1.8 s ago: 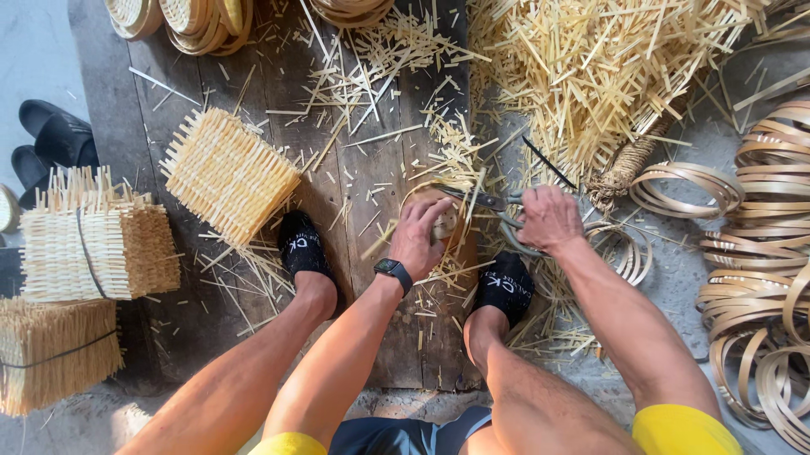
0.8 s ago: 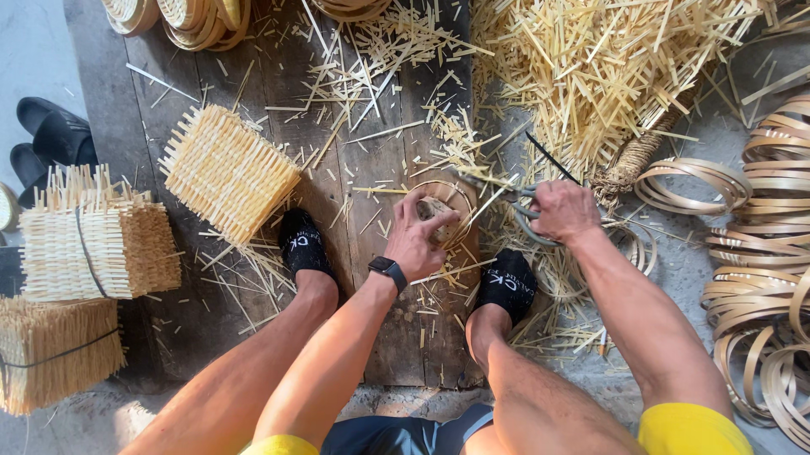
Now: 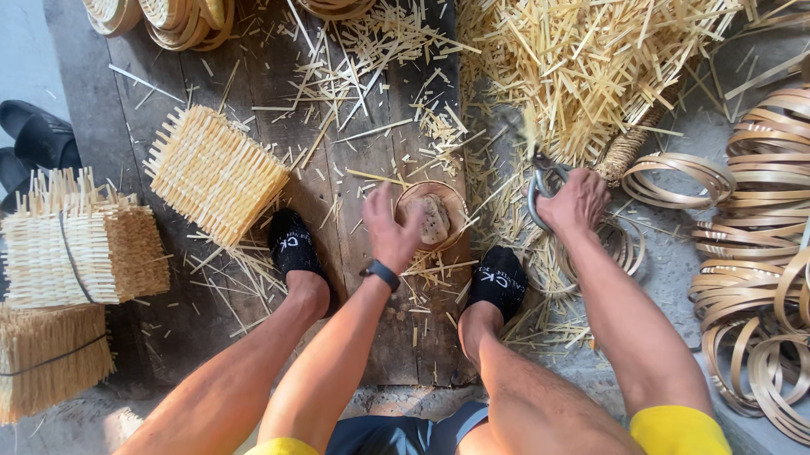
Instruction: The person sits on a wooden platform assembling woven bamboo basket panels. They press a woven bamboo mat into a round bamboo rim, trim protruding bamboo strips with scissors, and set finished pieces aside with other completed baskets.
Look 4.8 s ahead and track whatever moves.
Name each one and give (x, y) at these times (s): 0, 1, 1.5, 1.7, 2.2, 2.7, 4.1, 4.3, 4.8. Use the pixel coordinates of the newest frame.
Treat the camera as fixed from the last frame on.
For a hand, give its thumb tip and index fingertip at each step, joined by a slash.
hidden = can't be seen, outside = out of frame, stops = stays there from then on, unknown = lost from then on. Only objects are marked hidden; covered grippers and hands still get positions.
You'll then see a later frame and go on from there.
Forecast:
round wooden press with block handle: (430, 216) (449, 235) (438, 217) (438, 218) (455, 214) (463, 227) (425, 205) stops
small round woven basket: (430, 219) (449, 238) (438, 221) (438, 222) (441, 204) (392, 220) hidden hidden hidden
left hand: (422, 203)/(393, 181) (425, 209)/(424, 205) (417, 227)/(425, 227) (417, 227)/(425, 228) (444, 205)/(439, 186) (378, 173)/(377, 199) (298, 184)/(265, 146) (273, 197)/(229, 158) (253, 211)/(220, 185)
right hand: (538, 190)/(570, 175) (469, 213)/(472, 212) (460, 223)/(463, 227) (463, 225)/(465, 228) (445, 231)/(454, 224) (477, 230)/(471, 225) (450, 212)/(443, 205) (454, 217)/(445, 214) (465, 224)/(456, 227)

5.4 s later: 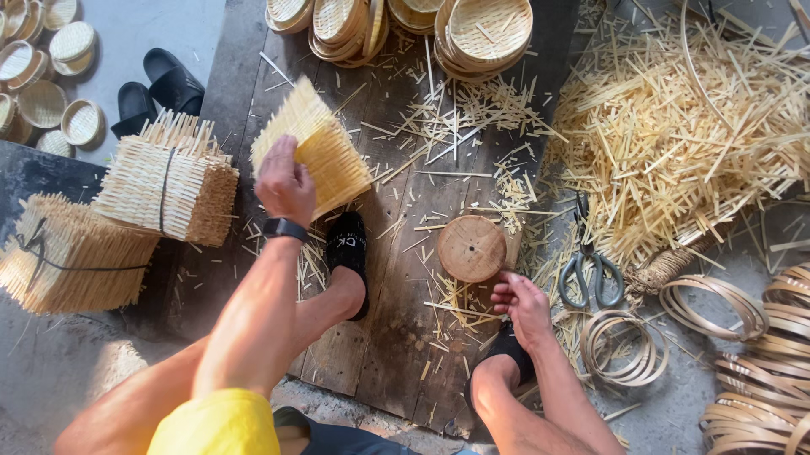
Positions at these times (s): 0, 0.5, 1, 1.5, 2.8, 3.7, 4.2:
woven bamboo mat: (299, 136) (473, 249) (471, 245) stops
woven bamboo mat: hidden (473, 262) (324, 182) (328, 213) stops
bamboo rim ring: hidden hidden hidden hidden (748, 330) (501, 341) (502, 261)
left hand: (295, 158)/(295, 136) (444, 279)/(462, 258) (337, 210)/(333, 180) (437, 251)/(432, 239) (459, 234)/(443, 206) (500, 235)/(492, 286) (470, 213)/(486, 233)
right hand: (515, 277)/(501, 275) (521, 261)/(505, 261) (502, 267)/(505, 264) (497, 265)/(500, 264) (760, 347)/(765, 348) (512, 294)/(510, 290) (565, 258)/(547, 246)

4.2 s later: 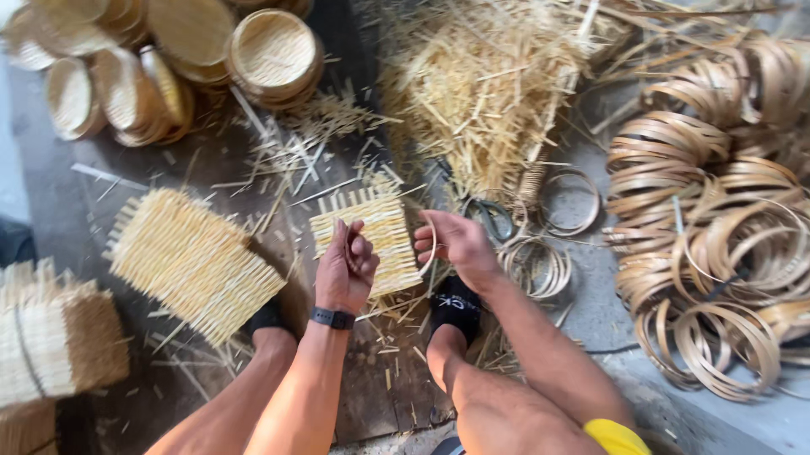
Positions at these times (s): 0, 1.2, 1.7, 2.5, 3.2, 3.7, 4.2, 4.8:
bamboo rim ring: (390, 250) (373, 250) stops
left hand: (343, 223)/(365, 233) (339, 248)/(336, 245) (338, 253)/(333, 248) (342, 250)/(334, 244) (339, 255)/(336, 247) (369, 214)/(369, 211) (371, 212)/(368, 211) (370, 206)/(363, 212)
right hand: (435, 222)/(420, 218) (403, 238)/(408, 230) (403, 236)/(405, 228) (401, 235)/(404, 229) (400, 235)/(406, 231) (377, 279)/(376, 289) (393, 224)/(407, 244) (382, 218)/(405, 236)

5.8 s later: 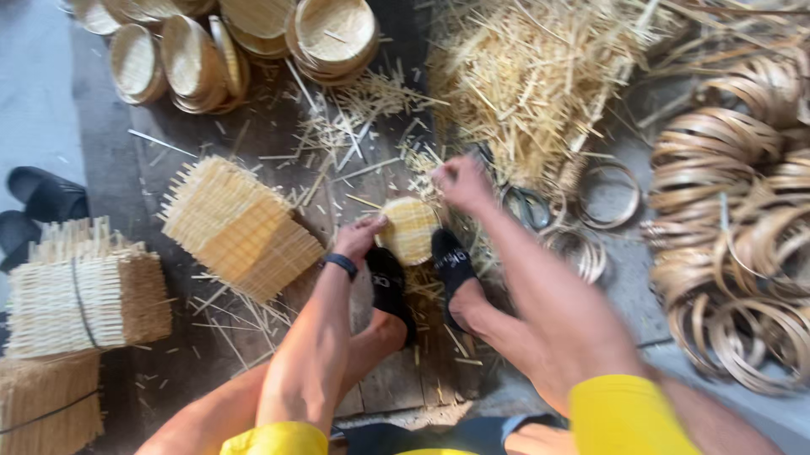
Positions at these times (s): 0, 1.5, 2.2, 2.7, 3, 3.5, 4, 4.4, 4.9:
large metal scissors: (513, 197) (510, 232) (478, 222) (472, 215) (484, 219) (480, 220) (476, 217) (480, 217) (473, 207)
round wooden press with block handle: hidden (415, 221) (431, 229) (429, 232) (420, 225) (419, 228) (413, 222) (419, 225) (421, 227)
woven bamboo mat: (409, 230) (413, 225) (428, 231) (426, 233) (417, 228) (417, 229) (411, 223) (418, 225) (421, 226)
bamboo rim ring: (409, 231) (413, 224) (428, 230) (426, 232) (417, 227) (417, 228) (411, 222) (419, 224) (421, 226)
left hand: (391, 210)/(387, 214) (417, 238)/(391, 199) (428, 248)/(427, 210) (418, 245)/(436, 211) (430, 246)/(416, 203) (416, 250)/(430, 212) (422, 243)/(405, 206) (411, 246)/(419, 214) (430, 248)/(433, 221)
right hand: (427, 172)/(436, 174) (494, 249)/(513, 249) (493, 231)/(507, 221) (500, 217)/(503, 214) (492, 233)/(515, 216) (493, 223)/(507, 214) (483, 226)/(504, 212) (492, 224)/(506, 215) (497, 224)/(499, 210)

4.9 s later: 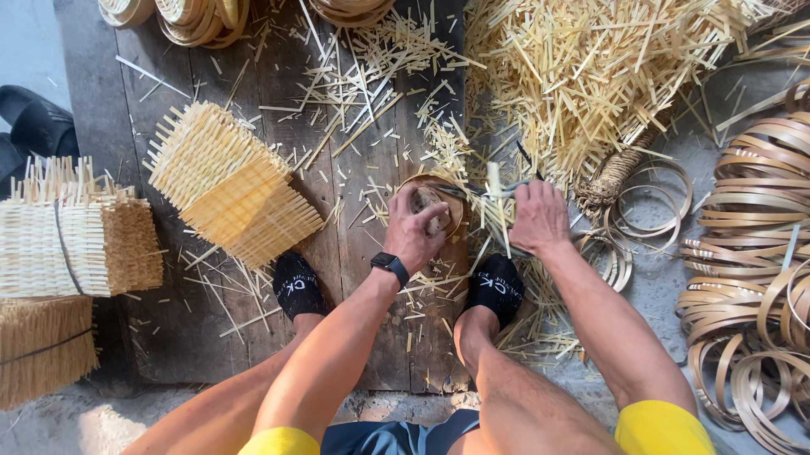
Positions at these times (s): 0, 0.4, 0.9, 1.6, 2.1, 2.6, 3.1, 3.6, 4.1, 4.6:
large metal scissors: (494, 192) (497, 203) (517, 204) (539, 184) stops
round wooden press with block handle: (432, 210) (429, 210) (431, 212) (434, 215) (444, 234) (443, 235) (430, 230) (425, 231) (446, 209) (456, 211)
woven bamboo mat: (432, 209) (428, 210) (430, 213) (434, 217) (445, 227) (445, 230) (432, 236) (428, 237) (442, 203) (447, 201)
bamboo rim ring: (432, 209) (428, 210) (430, 213) (434, 217) (445, 227) (445, 230) (432, 236) (428, 237) (442, 203) (447, 201)
left hand: (438, 234)/(446, 205) (427, 240)/(443, 219) (435, 235)/(428, 192) (418, 180)/(408, 171) (439, 202)/(440, 192) (434, 200)/(436, 193) (409, 244)/(419, 246) (400, 235)/(409, 235) (425, 204)/(427, 190) (438, 188)/(440, 184)
right hand: (517, 216)/(522, 201) (516, 220)/(529, 205) (528, 210)/(542, 212) (524, 211)/(561, 192) (469, 215)/(468, 205) (462, 217)/(464, 206) (457, 232)/(458, 240) (456, 234)/(460, 245) (433, 230)/(455, 220) (443, 220)/(461, 217)

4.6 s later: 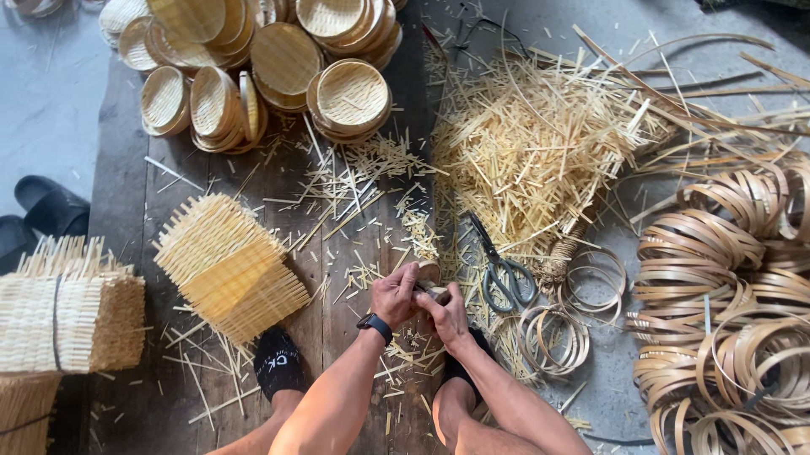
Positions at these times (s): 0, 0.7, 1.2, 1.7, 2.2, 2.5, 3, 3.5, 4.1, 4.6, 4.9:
round wooden press with block handle: (430, 288) (452, 304) (429, 306) (401, 292) (402, 291) hidden hidden hidden hidden hidden hidden
woven bamboo mat: (421, 278) (319, 57) (331, 8) stops
woven bamboo mat: (246, 289) (246, 289) (246, 289) (245, 290) (260, 288) (390, 293) (395, 288) (408, 286) stops
bamboo rim ring: (421, 278) (319, 57) (331, 8) stops
bamboo rim ring: hidden hidden hidden (590, 291) (590, 291) (590, 291) (590, 291) (592, 292) (482, 344) (450, 403) (417, 359)
left hand: (414, 267)/(415, 264) (297, 116)/(322, 122) (413, 298)/(420, 305) (238, 287)/(179, 297) (235, 303)/(231, 300) (365, 293)/(362, 293) (364, 294)/(359, 291) (346, 288)/(322, 281) (451, 308)/(462, 296) (388, 269)/(397, 327) (362, 254)/(371, 297)
right hand: (419, 296)/(435, 294) (467, 304)/(451, 310) (455, 300)/(436, 296) (415, 299)/(415, 296) (438, 293)/(433, 294) (442, 284)/(433, 283) (431, 291)/(435, 283) (580, 329)/(581, 321) (482, 319)/(491, 305) (400, 323)/(419, 321) (371, 302)/(396, 287)

